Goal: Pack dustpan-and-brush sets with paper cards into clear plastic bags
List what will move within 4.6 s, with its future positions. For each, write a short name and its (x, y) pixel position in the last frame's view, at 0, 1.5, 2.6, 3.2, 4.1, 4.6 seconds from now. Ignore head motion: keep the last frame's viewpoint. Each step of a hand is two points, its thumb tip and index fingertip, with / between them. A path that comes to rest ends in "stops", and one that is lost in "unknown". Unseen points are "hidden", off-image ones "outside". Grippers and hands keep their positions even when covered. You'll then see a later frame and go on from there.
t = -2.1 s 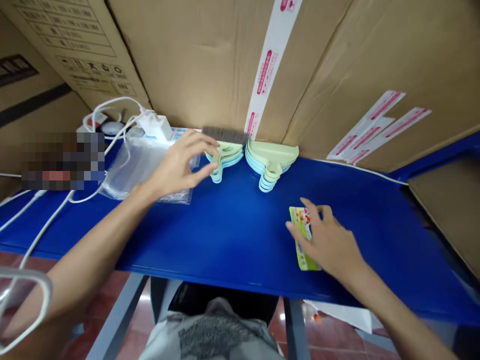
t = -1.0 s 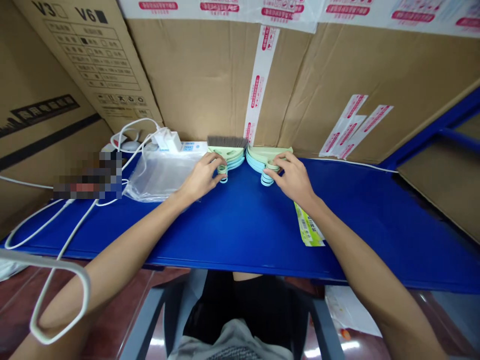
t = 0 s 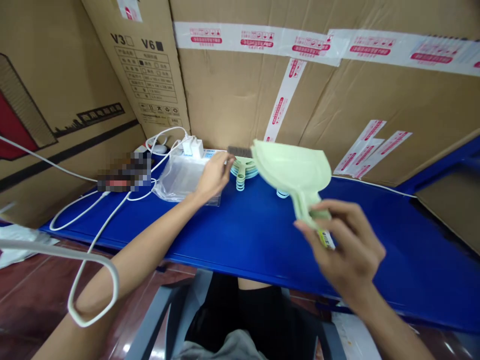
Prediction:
light green dustpan: (289, 175) (242, 219) (240, 215) (241, 212) (253, 216) (253, 216)
light green dustpan: (295, 171) (302, 228) (297, 230) (297, 230) (295, 225) (292, 226)
stack of yellow-green paper cards: (325, 237) (325, 237) (340, 240) (345, 240) (342, 243) (342, 243)
left hand: (234, 160)/(236, 163) (248, 208)/(259, 184) (272, 231)/(275, 231) (271, 228)/(276, 228) (219, 179)/(214, 168) (243, 192)/(245, 168)
right hand: (298, 218)/(305, 227) (301, 280)/(296, 278) (344, 255)/(349, 252) (329, 219)/(329, 212) (294, 216)/(288, 204) (284, 196)/(284, 190)

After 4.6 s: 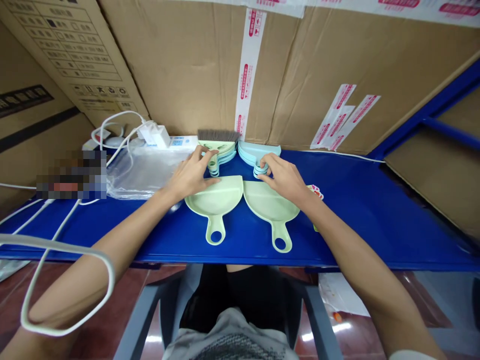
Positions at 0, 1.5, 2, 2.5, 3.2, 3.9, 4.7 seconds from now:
green brush with gray bristles: (217, 145) (217, 145) (217, 146) (213, 146) (281, 190) (278, 197) (217, 208)
green brush with gray bristles: hidden hidden hidden (216, 152) (292, 194) (296, 221) (283, 206)
left hand: (218, 178)/(217, 152) (214, 196)/(209, 141) (216, 169)/(213, 164) (210, 153)/(208, 156) (270, 222)/(280, 226) (260, 214)/(270, 225) (205, 271)/(221, 262)
right hand: (260, 177)/(259, 170) (301, 196)/(305, 193) (302, 170)/(303, 170) (303, 162)/(300, 165) (293, 158)/(282, 157) (292, 161)/(278, 169) (281, 183)/(272, 178)

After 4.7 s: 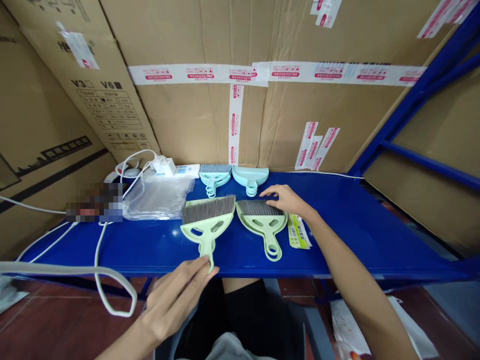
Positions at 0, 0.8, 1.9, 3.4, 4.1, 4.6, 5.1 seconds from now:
yellow-green paper card: hidden hidden hidden (303, 224) (303, 224) (303, 225) (255, 216)
left hand: (198, 274)/(210, 263) (202, 250)/(214, 236) (198, 245)/(214, 238) (182, 187)/(191, 187) (195, 163)/(195, 167) (201, 192)/(200, 193) (204, 209)/(204, 208)
right hand: (267, 201)/(259, 196) (269, 244)/(256, 232) (263, 240)/(252, 230) (287, 214)/(296, 195) (291, 211)/(297, 193) (291, 211)/(296, 207) unknown

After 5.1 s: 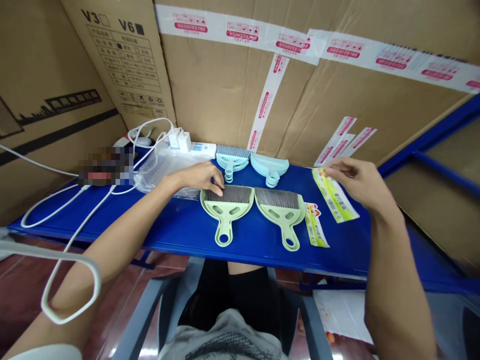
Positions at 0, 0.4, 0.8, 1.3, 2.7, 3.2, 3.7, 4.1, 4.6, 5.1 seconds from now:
yellow-green paper card: (274, 208) (233, 194) (228, 194) stops
yellow-green paper card: (317, 224) (317, 224) (317, 224) (317, 224) (315, 226) (318, 215) (318, 177) (287, 190) (277, 200) (278, 200)
left hand: (224, 194)/(222, 192) (223, 158)/(219, 164) (226, 163)/(218, 170) (235, 177)/(236, 171) (235, 180)/(237, 173) (231, 166)/(232, 163) (230, 165)/(231, 163) (229, 166)/(232, 164) (229, 168)/(233, 164) (236, 201)/(242, 196)

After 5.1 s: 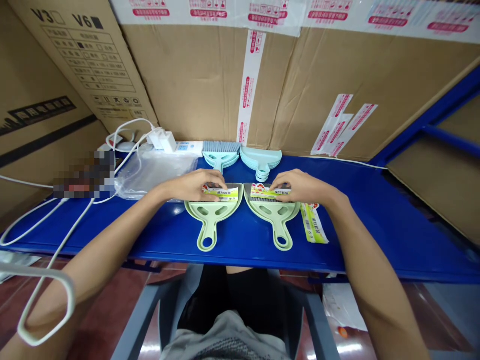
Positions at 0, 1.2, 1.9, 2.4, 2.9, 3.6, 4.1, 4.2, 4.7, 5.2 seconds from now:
light green dustpan: (213, 207) (213, 207) (213, 207) (213, 204) (217, 198) (244, 167) (247, 186) (247, 189) (261, 168) (273, 154)
green brush with gray bristles: (213, 206) (213, 206) (213, 206) (213, 203) (217, 196) (242, 166) (246, 185) (246, 188) (259, 167) (272, 153)
yellow-green paper card: (215, 194) (215, 191) (211, 191) (211, 191) (215, 181) (244, 155) (257, 175) (258, 177) (277, 164) (290, 154)
left hand: (223, 199)/(230, 194) (223, 179)/(224, 181) (212, 166)/(214, 169) (198, 154)/(202, 157) (197, 141)/(201, 144) (221, 155)/(231, 158) (224, 160)/(236, 163) (225, 163)/(236, 167) (182, 152)/(171, 154) (169, 167)/(164, 157)
right hand: (278, 198)/(270, 193) (275, 205)/(274, 199) (256, 250)/(262, 242) (200, 250)/(206, 248) (212, 250)/(214, 254) (208, 203)/(212, 203) (268, 146)/(258, 164) (259, 153)/(247, 172) (271, 155)/(269, 161) (292, 146)/(290, 152)

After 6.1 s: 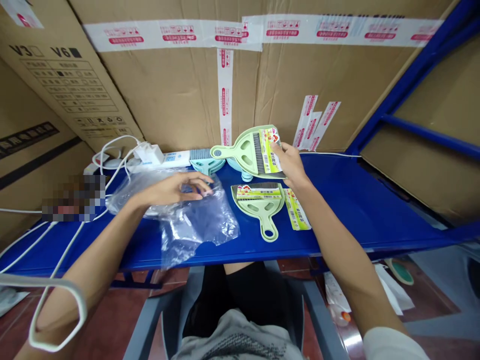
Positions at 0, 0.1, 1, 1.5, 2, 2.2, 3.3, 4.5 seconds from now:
light green dustpan: (255, 153) (256, 152) (253, 165) (258, 178) (233, 208) (218, 212) (224, 193) (223, 187)
green brush with gray bristles: (253, 153) (255, 152) (250, 165) (254, 179) (230, 209) (215, 214) (221, 193) (220, 188)
yellow-green paper card: (271, 151) (272, 150) (264, 157) (272, 168) (245, 192) (233, 198) (235, 187) (236, 182)
clear plastic bag: (198, 220) (206, 215) (193, 237) (197, 234) (186, 237) (195, 228) (185, 210) (192, 215)
left hand: (203, 200)/(212, 186) (206, 201)/(216, 183) (203, 200)/(206, 198) (210, 201)/(210, 200) (217, 201)/(215, 200) (220, 195)/(217, 196) (198, 163)/(194, 169) (207, 168)/(201, 172)
right hand: (268, 140)/(269, 148) (269, 139)/(269, 148) (256, 150)/(257, 154) (257, 160)/(260, 165) (229, 185)/(237, 190) (218, 187)/(228, 193) (230, 176)/(235, 183) (233, 171)/(234, 176)

